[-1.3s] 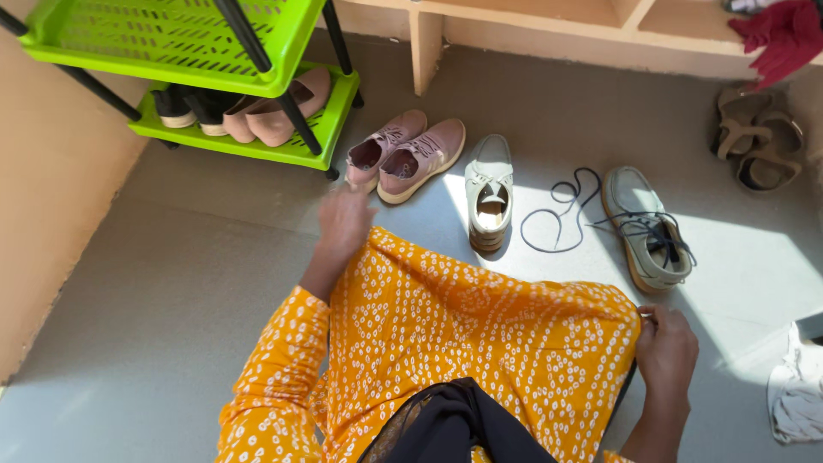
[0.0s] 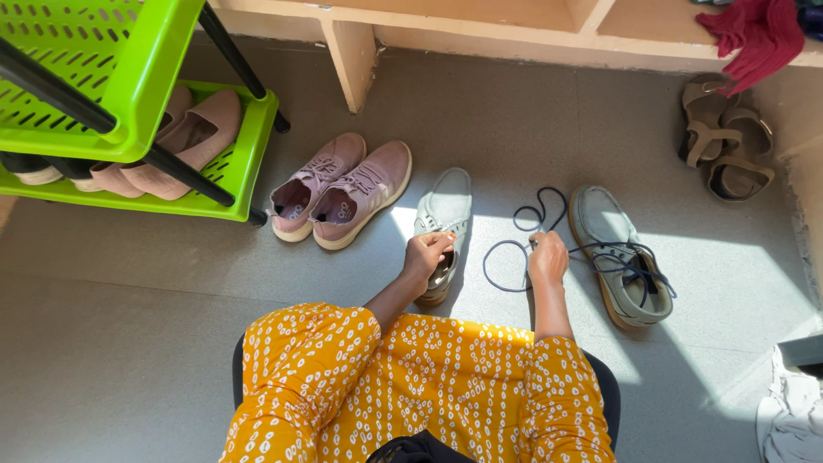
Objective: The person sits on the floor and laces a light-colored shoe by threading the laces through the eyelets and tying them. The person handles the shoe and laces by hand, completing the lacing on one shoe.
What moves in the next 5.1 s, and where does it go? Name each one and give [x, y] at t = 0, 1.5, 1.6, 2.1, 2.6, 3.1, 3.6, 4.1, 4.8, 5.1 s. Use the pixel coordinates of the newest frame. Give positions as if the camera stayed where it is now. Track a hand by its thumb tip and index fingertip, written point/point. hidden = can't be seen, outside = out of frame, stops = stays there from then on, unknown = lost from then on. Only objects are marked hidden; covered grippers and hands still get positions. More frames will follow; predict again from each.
pale grey-green moccasin shoe: [444, 229] [449, 227] [449, 227] [448, 232] [452, 238] [444, 242] [441, 246] stops
dark blue shoelace: [525, 238] [539, 243] [540, 242] [538, 243] [533, 247] [525, 250] [521, 253] [522, 253] [510, 247] [505, 248]
left hand: [452, 237]/[453, 236] [458, 245]/[469, 224] [455, 243]/[467, 225] [456, 242]/[461, 236] [437, 224]/[441, 221] [438, 235]/[434, 204] [431, 220]/[430, 216] [440, 224]/[432, 229] [406, 186]/[410, 188] [415, 194]/[416, 195]
right hand: [544, 245]/[533, 236] [477, 231]/[479, 228] [477, 231]/[478, 226] [471, 235]/[461, 232] [465, 235]/[467, 234] [470, 218]/[463, 217] [443, 229]/[444, 225] [444, 230]/[446, 227] [468, 226]/[463, 216] [478, 256]/[476, 244]

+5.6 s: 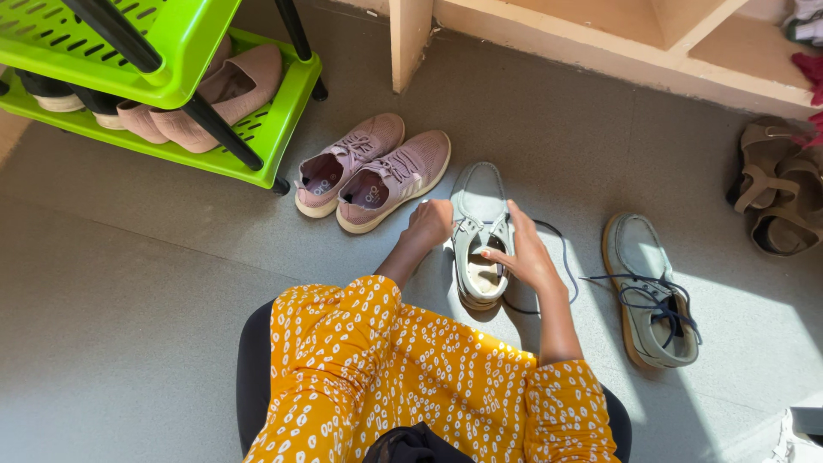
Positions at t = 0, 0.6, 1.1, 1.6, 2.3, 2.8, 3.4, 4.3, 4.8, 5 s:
pale grey-green moccasin shoe: [481, 234] [494, 242] [495, 243] [485, 237] [490, 237] [490, 240] stops
dark blue shoelace: [535, 251] [421, 202] [500, 230] [507, 216] [511, 221] [500, 228] [501, 229] [526, 226] [572, 239] [546, 246]
left hand: [456, 221]/[448, 217] [346, 127]/[344, 154] [436, 215]/[438, 215] [475, 238]/[474, 231] [477, 231]/[459, 241] [468, 230]/[462, 233] [473, 234]/[465, 236] [470, 238]/[476, 236] [463, 238]/[469, 234] [476, 234]/[472, 233]
right hand: [485, 254]/[513, 202] [522, 249]/[541, 221] [556, 217]/[587, 190] [487, 251]/[497, 224] [491, 241]/[489, 235] [503, 242]/[505, 234] [504, 242]/[505, 233] [599, 217]/[603, 210] [762, 286]/[757, 284] [662, 236]/[674, 228]

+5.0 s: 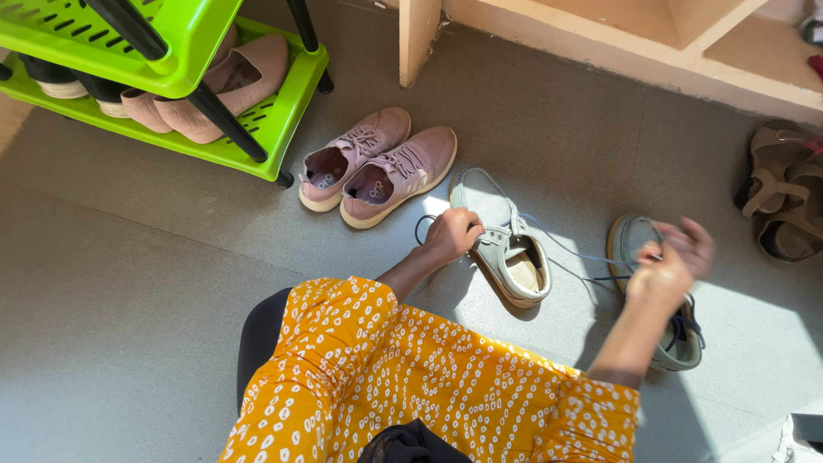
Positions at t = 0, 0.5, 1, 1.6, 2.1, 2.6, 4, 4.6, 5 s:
dark blue shoelace: [553, 242] [490, 229] [505, 230] [494, 228] [473, 238] [471, 237] [476, 236] [483, 238] [460, 234]
left hand: [482, 228]/[478, 227] [491, 218]/[492, 225] [490, 230]/[490, 222] [481, 233]/[481, 226] [481, 238]/[491, 223] [483, 238]/[490, 225] [476, 203]/[469, 212] [481, 244]/[476, 239] [431, 158]/[433, 164]
right hand: [672, 234]/[684, 226] [506, 240]/[503, 236] [544, 212]/[537, 205] [518, 234]/[515, 225] [504, 238]/[501, 231] [506, 238]/[503, 230] [530, 248]/[536, 231] [502, 245]/[513, 232] [520, 249]/[532, 225]

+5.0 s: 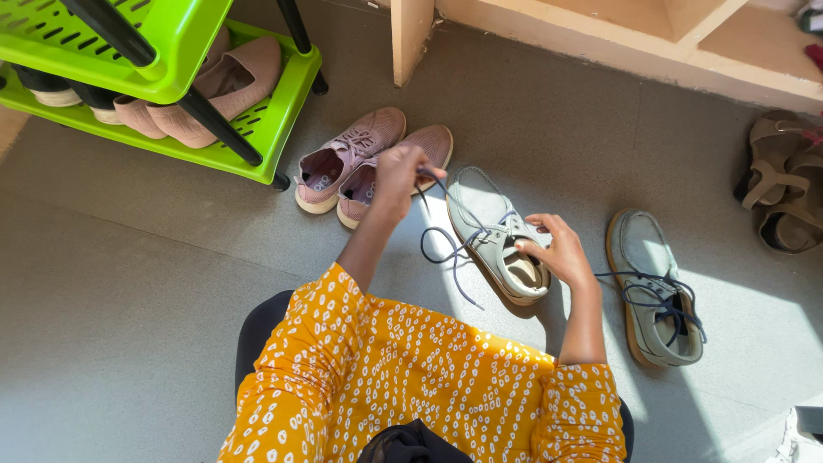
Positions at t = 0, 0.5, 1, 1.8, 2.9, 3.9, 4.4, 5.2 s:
dark blue shoelace: [455, 231] [474, 242] [460, 237] [468, 240] [471, 241] [462, 238] [462, 237] [495, 229]
left hand: [424, 155]/[426, 161] [474, 249]/[463, 239] [477, 198]/[477, 191] [479, 184]/[487, 193] [503, 217]/[499, 216] [514, 215]/[509, 215] stops
right hand: [516, 245]/[529, 221] [529, 238]/[527, 221] [506, 236]/[512, 208] [510, 220]/[507, 216] [537, 213]/[533, 208] [536, 214]/[531, 208] [534, 213]/[530, 208] [544, 214]/[543, 212]

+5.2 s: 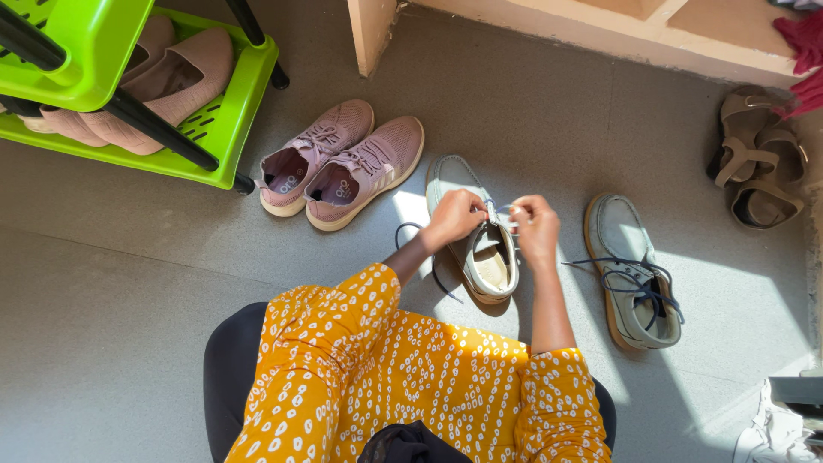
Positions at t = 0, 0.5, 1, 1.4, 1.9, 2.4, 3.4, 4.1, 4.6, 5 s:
dark blue shoelace: [469, 225] [474, 221] [499, 217] [484, 218] [478, 219] [476, 217] [485, 218] [500, 221] [489, 226] [481, 227]
left hand: [486, 214]/[485, 210] [471, 204]/[473, 204] [464, 216]/[460, 211] [449, 225]/[448, 211] [441, 216]/[439, 215] [440, 196]/[438, 197] [482, 248]/[470, 206] [460, 232]/[462, 202] [449, 229]/[446, 212] [443, 235]/[445, 223]
right hand: [517, 208]/[516, 206] [574, 209]/[574, 201] [616, 213]/[614, 211] [511, 220]/[511, 212] [520, 216]/[519, 223] [511, 227]/[511, 231] [505, 227]/[505, 229] [610, 213]/[612, 213] [581, 222]/[581, 220] [523, 228]/[527, 216]

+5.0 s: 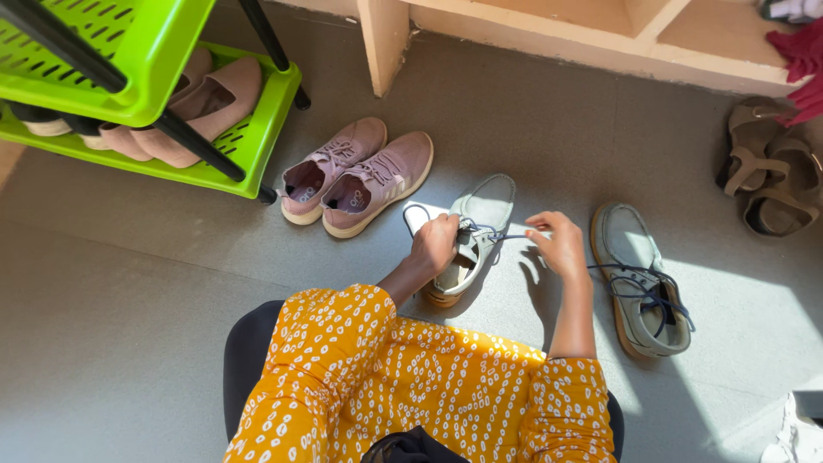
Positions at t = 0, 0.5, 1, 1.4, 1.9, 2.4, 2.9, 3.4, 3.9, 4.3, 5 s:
dark blue shoelace: [489, 233] [483, 233] [500, 233] [499, 237] [478, 234] [477, 233] [476, 233] [462, 227] [477, 231] [463, 222] [494, 231]
left hand: [452, 241]/[453, 229] [450, 235]/[451, 226] [448, 235]/[451, 227] [450, 237]/[451, 227] [453, 236]/[453, 228] [460, 237]/[456, 234] [464, 246]/[455, 229] [472, 248]/[476, 245] [471, 241]/[467, 244] [444, 179]/[439, 183] [462, 236]/[456, 228]
right hand: [529, 233]/[532, 222] [503, 237]/[504, 235] [628, 211]/[636, 203] [677, 225]/[669, 217] [494, 241]/[495, 239] [491, 240]/[496, 240] [498, 237]/[503, 239] [486, 239]/[491, 239] [499, 240]/[499, 231] [487, 226]/[484, 210] [634, 203]/[624, 199]

